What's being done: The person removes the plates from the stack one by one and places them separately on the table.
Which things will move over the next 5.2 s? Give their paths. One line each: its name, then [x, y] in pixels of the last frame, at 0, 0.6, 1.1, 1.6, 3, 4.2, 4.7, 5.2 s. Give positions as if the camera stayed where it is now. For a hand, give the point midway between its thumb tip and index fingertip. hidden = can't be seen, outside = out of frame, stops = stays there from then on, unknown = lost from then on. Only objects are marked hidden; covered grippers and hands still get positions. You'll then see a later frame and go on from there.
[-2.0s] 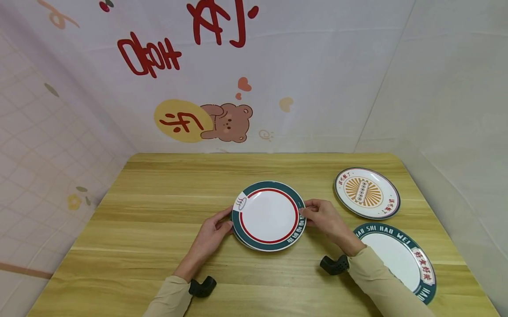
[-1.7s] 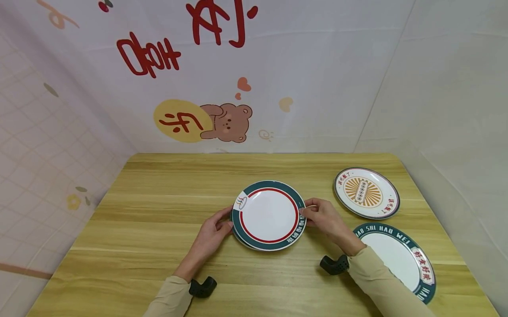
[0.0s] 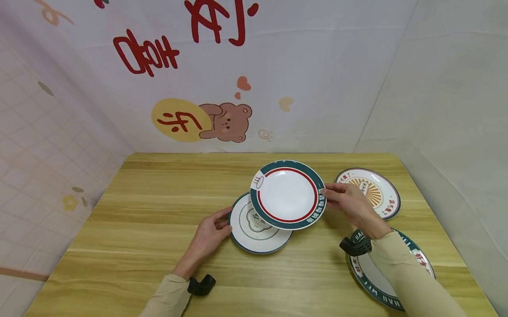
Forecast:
teal-rimmed plate with red ring: [288, 195] [292, 187] [295, 182] stops
right hand: [323, 189] [327, 182] [329, 178] [331, 176] [332, 175] [334, 176] [334, 177] [321, 183]

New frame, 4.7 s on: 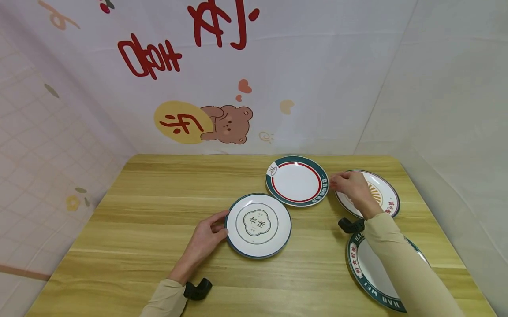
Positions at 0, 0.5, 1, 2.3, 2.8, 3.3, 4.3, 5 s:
right hand: [333, 177] [321, 183] [309, 198] [289, 220] stops

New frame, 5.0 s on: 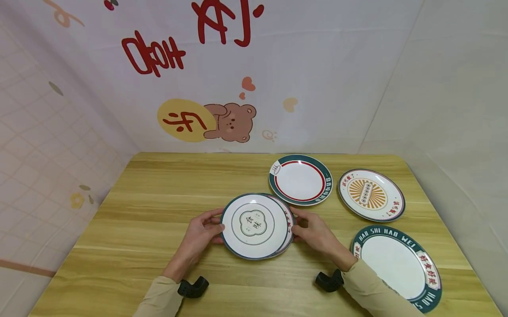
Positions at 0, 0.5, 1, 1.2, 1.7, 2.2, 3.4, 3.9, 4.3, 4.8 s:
white plate with flower emblem: [254, 225] [252, 222] [248, 211] [247, 209] [244, 198] [241, 188] [235, 174] [235, 173] [237, 175] [238, 177]
left hand: [224, 220] [221, 218] [217, 212] [216, 209] [213, 200] [211, 191] [207, 179] [209, 178] [211, 178] [212, 180]

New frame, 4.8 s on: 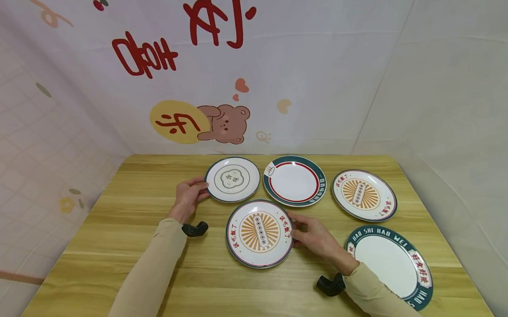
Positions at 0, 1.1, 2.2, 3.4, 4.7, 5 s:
left hand: [206, 182] [204, 183] [216, 205] [225, 227] stops

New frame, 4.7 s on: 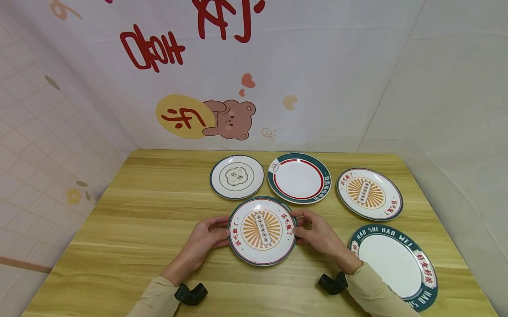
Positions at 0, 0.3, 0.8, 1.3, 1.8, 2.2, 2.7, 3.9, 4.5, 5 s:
white plate with orange sunburst: [262, 231] [260, 231] [258, 231] [255, 231] [253, 230] [247, 222] [237, 216] [214, 200] [204, 194] [195, 190]
left hand: [230, 226] [229, 226] [227, 226] [225, 225] [221, 222] [214, 218] [203, 213] [181, 198] [172, 193] [165, 189]

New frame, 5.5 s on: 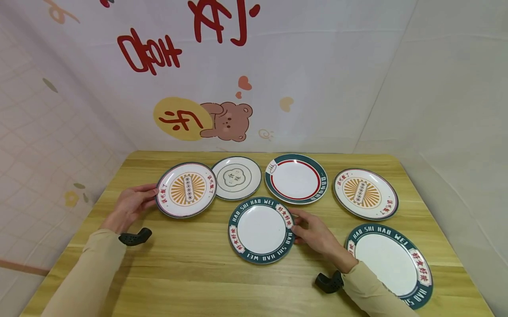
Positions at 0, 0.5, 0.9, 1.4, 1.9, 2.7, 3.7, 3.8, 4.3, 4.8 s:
white plate with orange sunburst: [187, 189] [180, 189] stops
plate with lettered teal rim: [261, 230] [261, 230] [261, 230] [261, 230] [261, 230] [261, 230] [261, 230] [262, 230] [271, 232] [284, 236]
left hand: [157, 188] [152, 188] [148, 188] [146, 189] [146, 188] [157, 184] [222, 222] [225, 224] [226, 220] [225, 218]
right hand: [291, 220] [291, 220] [291, 220] [291, 220] [291, 220] [291, 220] [292, 223] [293, 224] [302, 223] [315, 225]

